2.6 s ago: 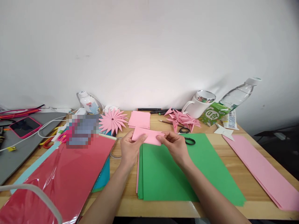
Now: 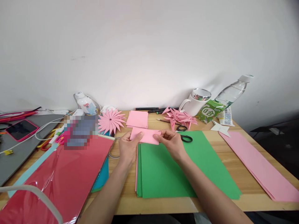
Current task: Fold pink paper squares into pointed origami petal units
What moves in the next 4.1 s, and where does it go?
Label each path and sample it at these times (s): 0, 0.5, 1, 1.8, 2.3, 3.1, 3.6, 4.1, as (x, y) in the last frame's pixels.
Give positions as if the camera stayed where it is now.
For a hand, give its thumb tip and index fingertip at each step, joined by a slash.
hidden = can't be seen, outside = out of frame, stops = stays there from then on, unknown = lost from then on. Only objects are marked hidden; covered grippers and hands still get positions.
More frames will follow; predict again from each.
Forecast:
folded pink paper square: (146, 136) (147, 136) (151, 140) (155, 146) (152, 147) (155, 147) (153, 148) (151, 149)
left hand: (144, 134)/(141, 133) (142, 133)/(140, 133) (145, 138)/(144, 141) (147, 146)/(150, 148) (153, 152)/(150, 150) (154, 152)/(150, 147) (152, 154)/(149, 148) (139, 153)/(141, 144)
right hand: (155, 138)/(159, 139) (155, 138)/(159, 138) (156, 141)/(161, 140) (162, 143)/(160, 144) (156, 150)/(155, 154) (170, 150)/(169, 153) (158, 157)/(160, 154) (160, 158)/(161, 154)

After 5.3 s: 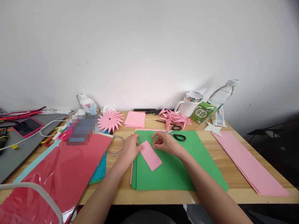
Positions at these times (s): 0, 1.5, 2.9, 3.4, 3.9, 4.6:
folded pink paper square: (150, 156) (144, 137) (138, 133) stops
black-handled scissors: (173, 133) (172, 131) (152, 138) stops
left hand: (142, 147)/(140, 139) (145, 138)/(145, 139) (140, 133)/(140, 134) stops
right hand: (153, 149)/(153, 140) (175, 128)/(172, 127) (151, 145)/(147, 135) (150, 143)/(146, 135) stops

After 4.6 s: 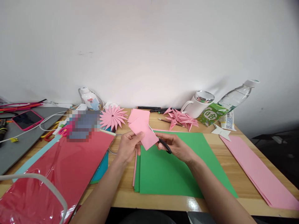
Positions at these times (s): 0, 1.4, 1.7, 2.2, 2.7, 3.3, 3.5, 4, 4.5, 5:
folded pink paper square: (144, 134) (146, 133) (146, 131) (154, 131) (148, 136) (149, 136) (149, 135) (151, 137) (152, 139) (156, 143)
black-handled scissors: (160, 139) (168, 132) (168, 132) (171, 130) (166, 133) (173, 137) (172, 136) (174, 133) stops
left hand: (146, 134)/(145, 137) (144, 131)/(147, 133) (141, 131)/(142, 136) (151, 140)/(157, 141) (146, 134)/(148, 131) (146, 133)/(147, 135) (147, 134)/(146, 137) (150, 136)/(150, 136) (153, 142)/(153, 136) (152, 143)/(155, 138)
right hand: (158, 146)/(150, 137) (160, 139)/(162, 132) (160, 138)/(163, 132) (161, 138)/(164, 132) (158, 141)/(160, 135) (175, 141)/(172, 131) (174, 140)/(173, 133) (158, 138)/(155, 141) (153, 142)/(152, 143) (161, 133)/(160, 136)

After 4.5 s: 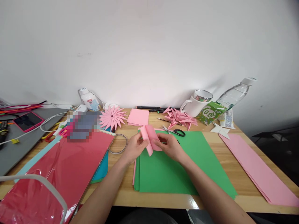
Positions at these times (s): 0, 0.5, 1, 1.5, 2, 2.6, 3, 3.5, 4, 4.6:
folded pink paper square: (150, 139) (154, 143) (155, 143) (150, 146) stops
left hand: (151, 141)/(152, 136) (151, 142)/(154, 138) (154, 150)/(155, 131) (154, 141)/(154, 138) (154, 143)/(153, 141) (155, 145)/(152, 142) (156, 145)/(152, 142) (156, 146)/(152, 143) (156, 148)/(154, 140) (157, 149)/(155, 140)
right hand: (152, 141)/(151, 142) (160, 132)/(159, 135) (157, 138)/(158, 128) (155, 139)/(157, 135) stops

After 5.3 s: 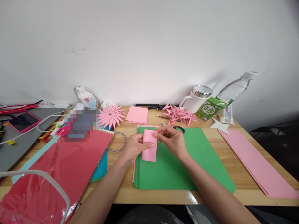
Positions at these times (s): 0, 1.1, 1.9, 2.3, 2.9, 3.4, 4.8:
folded pink paper square: (149, 146) (139, 133) (140, 132) (140, 132) (146, 137) (149, 138) (153, 144)
left hand: (156, 147)/(154, 138) (142, 130)/(139, 127) (141, 130)/(138, 128) (143, 131)/(140, 128) (147, 134)/(143, 133) (146, 133)/(144, 133) (144, 143)/(147, 148)
right hand: (155, 135)/(156, 133) (148, 144)/(150, 146) (149, 145)/(152, 142) (149, 143)/(152, 142) (155, 135)/(156, 140) (156, 134)/(159, 139) (160, 138)/(157, 139)

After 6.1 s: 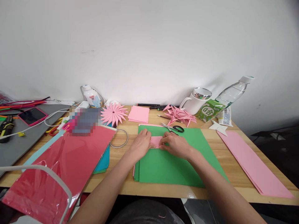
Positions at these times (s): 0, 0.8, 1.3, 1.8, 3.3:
left hand: (154, 145)/(151, 142) (141, 148)/(146, 141) (145, 148)/(146, 139) (141, 137)/(148, 142) (151, 148)/(151, 146)
right hand: (161, 146)/(161, 148) (167, 146)/(169, 148) (164, 132)/(161, 131) (157, 156)/(155, 151) (154, 147)/(157, 148)

